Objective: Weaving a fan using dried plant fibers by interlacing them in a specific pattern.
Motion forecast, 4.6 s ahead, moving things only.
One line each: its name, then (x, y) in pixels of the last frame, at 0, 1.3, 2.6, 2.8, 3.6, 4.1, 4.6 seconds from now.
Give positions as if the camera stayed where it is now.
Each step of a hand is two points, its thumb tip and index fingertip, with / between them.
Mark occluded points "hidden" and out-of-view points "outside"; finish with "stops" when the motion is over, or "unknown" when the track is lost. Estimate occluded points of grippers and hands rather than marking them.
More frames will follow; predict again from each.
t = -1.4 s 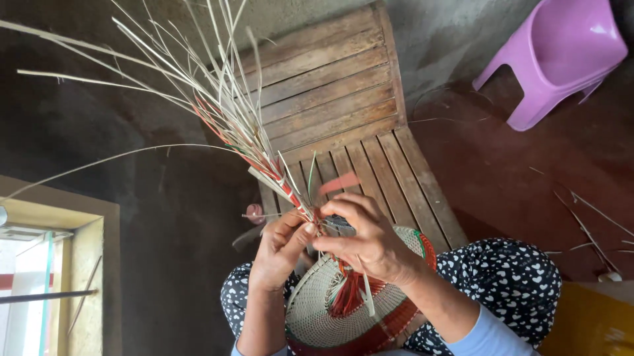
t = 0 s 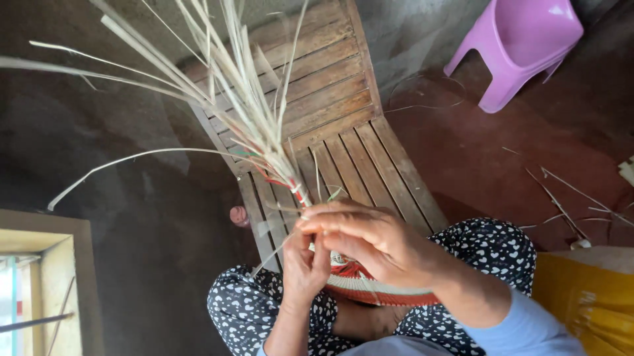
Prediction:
woven fan with loose fibers on its handle: (306, 205) (291, 230) (283, 228) (282, 227) (280, 219) stops
left hand: (323, 230)/(325, 241) (295, 238)/(303, 242) (291, 241)/(302, 227) (286, 233)/(291, 217) (291, 233)/(295, 226) (288, 225)/(300, 210) (290, 226)/(301, 218)
right hand: (331, 239)/(304, 228) (312, 251)/(291, 260) (285, 201)/(282, 198) (302, 255)/(286, 218) (289, 237)/(275, 237) (297, 233)/(278, 213) (300, 237)/(283, 238)

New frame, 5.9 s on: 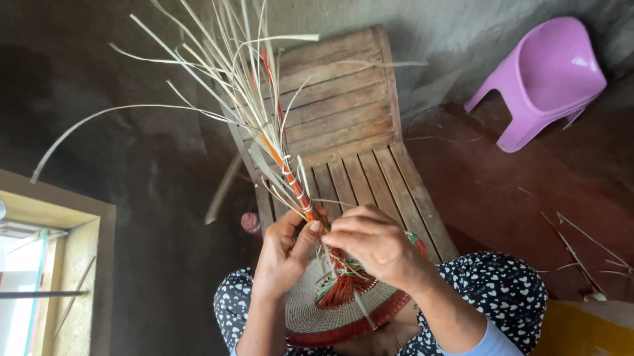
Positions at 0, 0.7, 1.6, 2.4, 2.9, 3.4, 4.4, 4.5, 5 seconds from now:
woven fan with loose fibers on its handle: (310, 213) (319, 211) (317, 220) (309, 220) (306, 218) (310, 225) (289, 193) (293, 191) (327, 219)
left hand: (319, 224)/(326, 214) (323, 224)/(335, 209) (323, 236)/(337, 226) (316, 236)/(323, 220) (317, 238)/(322, 221) (317, 237)/(320, 228) (306, 221)/(308, 227) (305, 212)/(313, 202) (338, 232)/(351, 222)
right hand: (332, 246)/(322, 237) (351, 233)/(346, 228) (345, 169)/(348, 162) (322, 239)/(311, 219) (324, 241)/(312, 225) (321, 240)/(309, 242) (312, 224)/(292, 203) (337, 219)/(314, 203) (355, 213)/(357, 215)

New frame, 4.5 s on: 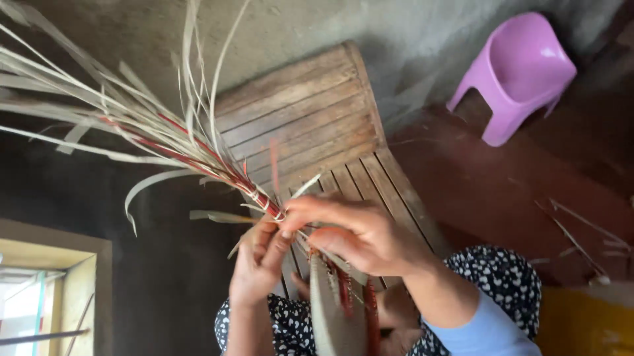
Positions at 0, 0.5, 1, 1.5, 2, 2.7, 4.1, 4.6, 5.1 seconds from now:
woven fan with loose fibers on its handle: (274, 212) (314, 235) (322, 232) (325, 231) (322, 223) (320, 231) (317, 236) (302, 243) (302, 242)
left hand: (290, 230)/(298, 220) (325, 247)/(337, 236) (329, 239)/(333, 238) (330, 234)/(337, 232) (338, 242)/(340, 241) (328, 236)/(334, 233) (326, 249)/(335, 238) (313, 251)/(323, 260) (310, 252)/(325, 246)
right hand: (313, 235)/(292, 222) (340, 226)/(343, 228) (337, 262)/(327, 231) (328, 254)/(318, 251) (319, 233)/(315, 229) (333, 260)/(326, 258) (329, 266)/(319, 269) (322, 264)/(309, 241) (322, 273)/(308, 277)

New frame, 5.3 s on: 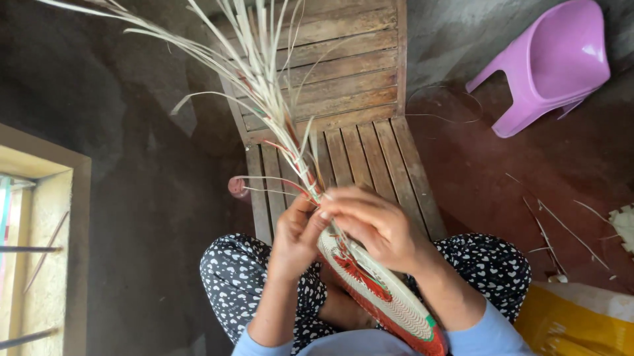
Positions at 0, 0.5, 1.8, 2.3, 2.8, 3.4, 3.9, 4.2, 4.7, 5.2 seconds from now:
woven fan with loose fibers on its handle: (316, 195) (308, 192) (290, 204) (288, 196) (287, 197) (306, 186) (314, 194) (316, 205) (325, 195) (318, 200)
left hand: (330, 211)/(335, 200) (310, 199)/(327, 187) (286, 211)/(296, 200) (300, 211)/(303, 209) (298, 202)/(300, 206) (304, 196)/(317, 173) (312, 202)/(324, 190) (319, 217)/(333, 206) (326, 216)/(332, 211) (321, 211)/(325, 203)
right hand: (338, 221)/(322, 208) (331, 215)/(331, 201) (293, 232)/(278, 226) (285, 213)/(285, 185) (308, 220)/(294, 216) (362, 197)/(344, 153) (331, 199)/(330, 200) (320, 150)/(328, 150) (324, 222)/(312, 213) (327, 227)/(314, 226)

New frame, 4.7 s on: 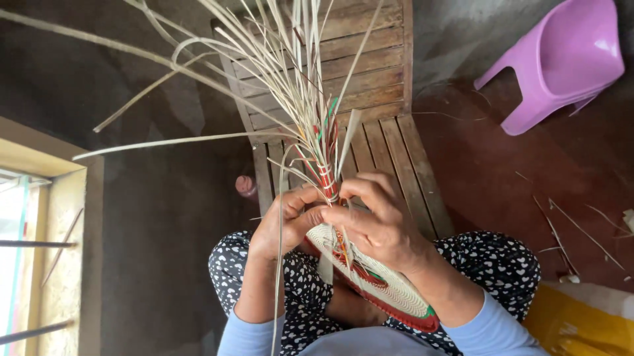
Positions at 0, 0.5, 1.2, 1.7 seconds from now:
woven fan with loose fibers on its handle: (331, 192) (324, 197) (315, 188) (316, 194)
right hand: (330, 219)/(318, 209) (333, 223)/(320, 222) (332, 218)/(326, 188) (325, 222)/(320, 212)

